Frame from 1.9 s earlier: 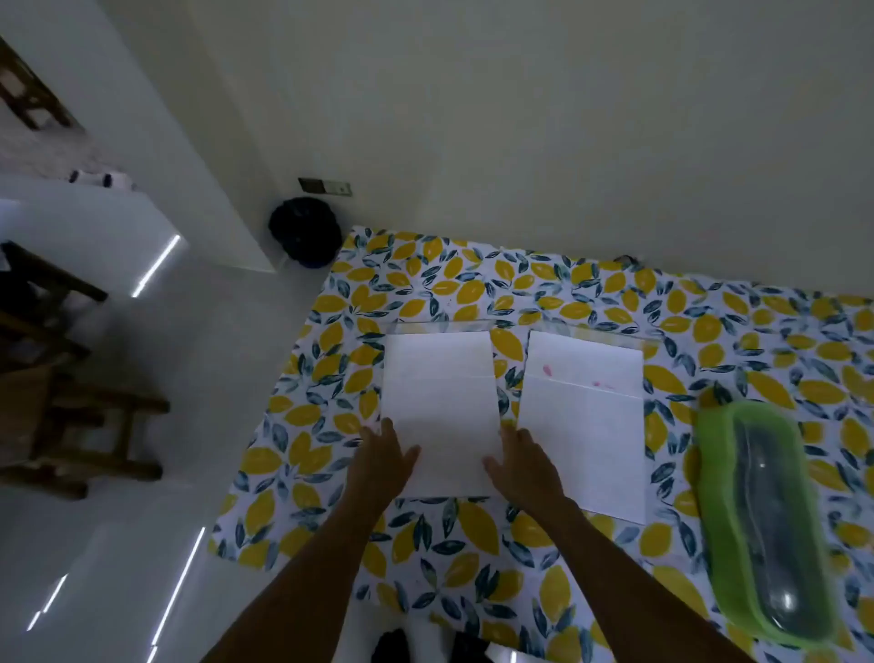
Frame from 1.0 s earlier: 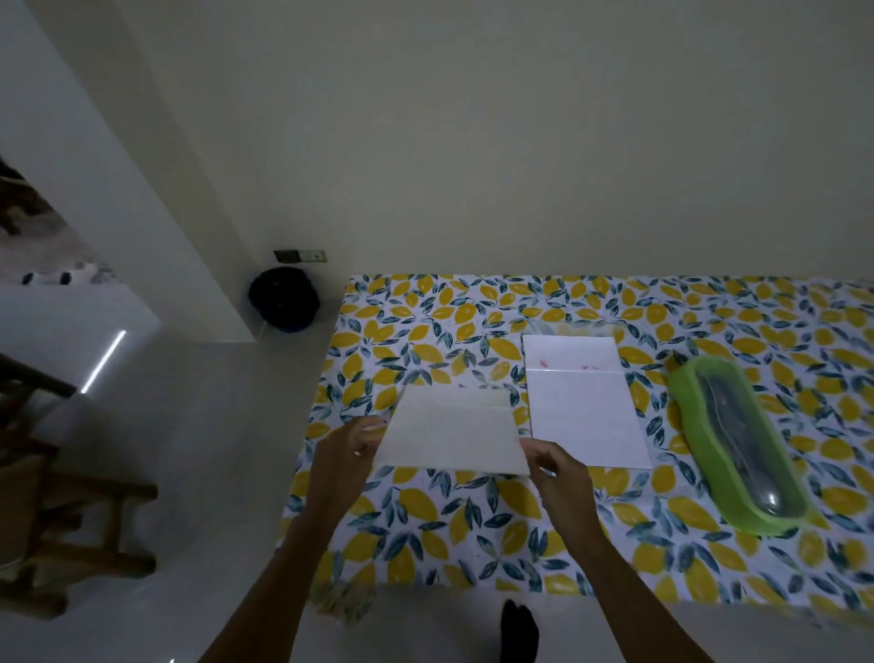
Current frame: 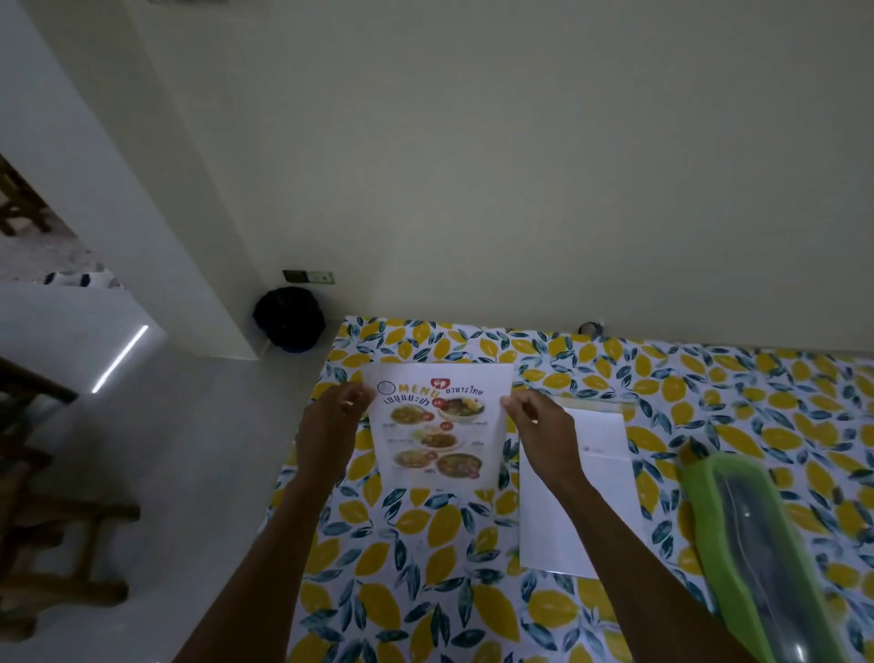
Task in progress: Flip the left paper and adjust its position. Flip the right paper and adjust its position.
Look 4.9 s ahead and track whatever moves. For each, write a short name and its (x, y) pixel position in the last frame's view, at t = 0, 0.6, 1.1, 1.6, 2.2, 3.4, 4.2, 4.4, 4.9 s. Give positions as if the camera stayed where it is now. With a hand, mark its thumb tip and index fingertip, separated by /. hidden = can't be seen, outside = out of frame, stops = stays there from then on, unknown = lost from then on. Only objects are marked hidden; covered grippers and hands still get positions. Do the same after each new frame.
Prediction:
Chinese food menu stand: (584, 485) (584, 485) (584, 485) (584, 485) (582, 486) (638, 586) (639, 443) (630, 428) (618, 420)
left hand: (368, 390)/(368, 396) (369, 386)/(367, 394) (372, 442)/(362, 451) (485, 516)/(465, 502) (554, 537)/(521, 529) (585, 646)/(561, 592) (597, 401)/(604, 416) (589, 375)/(591, 385) (579, 368)/(567, 373)
right hand: (508, 399)/(507, 408) (506, 398)/(505, 406) (531, 471)/(531, 465) (626, 565)/(624, 552) (649, 578)/(650, 563) outside (752, 419)/(742, 425) (732, 394)/(731, 406) (714, 384)/(705, 386)

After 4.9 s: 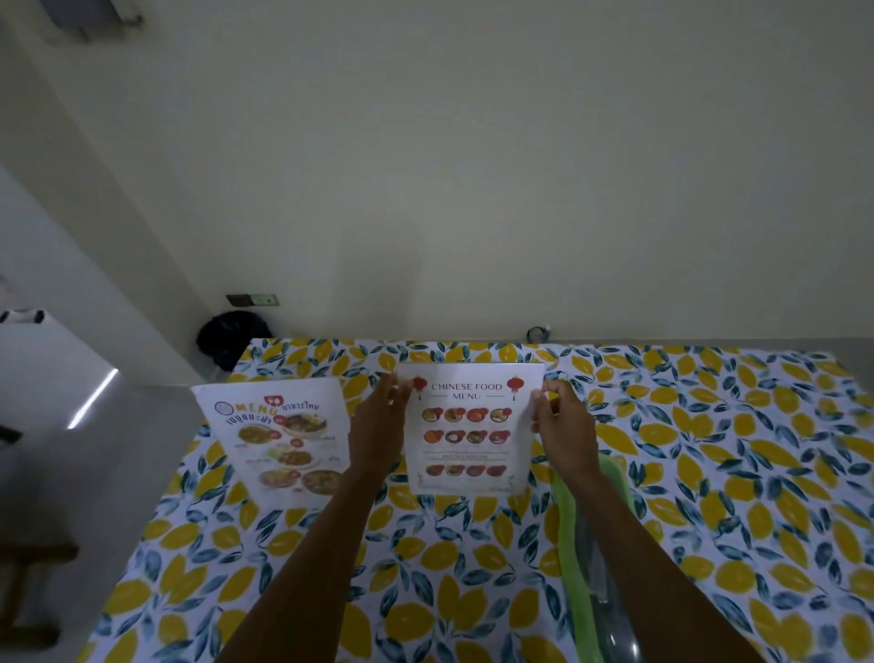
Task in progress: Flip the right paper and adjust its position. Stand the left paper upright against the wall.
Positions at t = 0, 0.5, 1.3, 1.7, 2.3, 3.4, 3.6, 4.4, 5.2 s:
Thai food menu stand: (284, 444) (284, 444) (284, 444) (284, 444) (284, 444) (254, 328) (252, 299) (267, 305) (267, 311)
left hand: (407, 380)/(404, 385) (410, 391)/(390, 388) (244, 538)/(236, 510) (226, 543)/(207, 517) (247, 520)/(218, 497) (221, 356)/(198, 355) (207, 317)/(223, 319) (233, 322)/(218, 327) (215, 344)/(195, 331)
right hand: (539, 387)/(540, 389) (527, 420)/(546, 401) (331, 538)/(355, 504) (320, 523)/(354, 480) (340, 508)/(376, 469) (298, 346)/(325, 342) (295, 314)/(320, 315) (307, 324)/(325, 324) (274, 344)/(309, 321)

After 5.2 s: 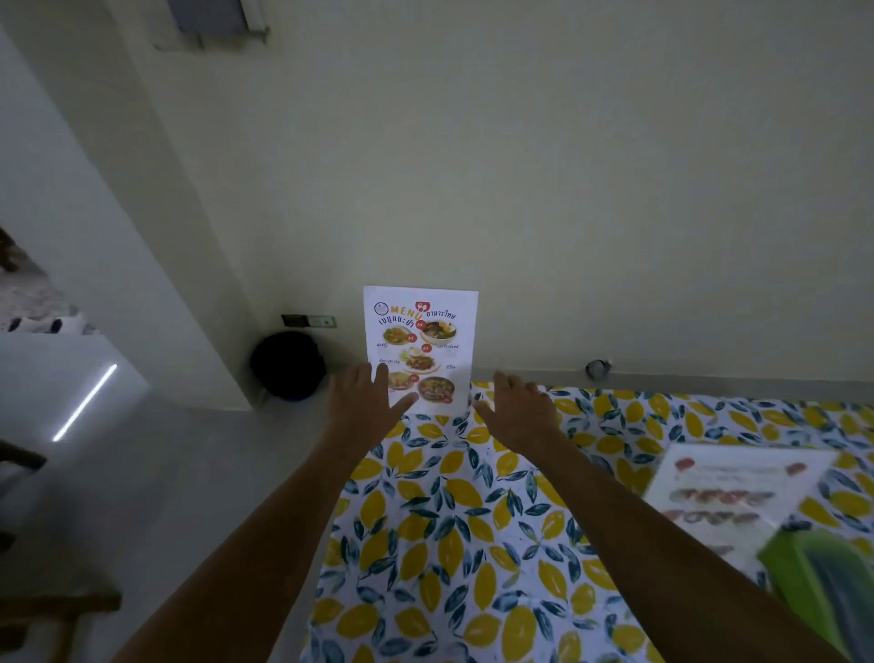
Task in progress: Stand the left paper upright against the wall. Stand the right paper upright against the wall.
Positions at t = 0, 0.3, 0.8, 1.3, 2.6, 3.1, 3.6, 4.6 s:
Chinese food menu stand: (727, 503) (727, 503) (727, 503) (727, 503) (742, 458) outside outside outside
left hand: (412, 398)/(376, 381) (463, 463)/(415, 426) outside/(633, 618) outside/(693, 599) (693, 475)/(645, 472) outside/(832, 442) outside outside
right hand: (478, 401)/(502, 373) (518, 468)/(540, 424) outside outside (833, 482)/(837, 485) outside outside outside

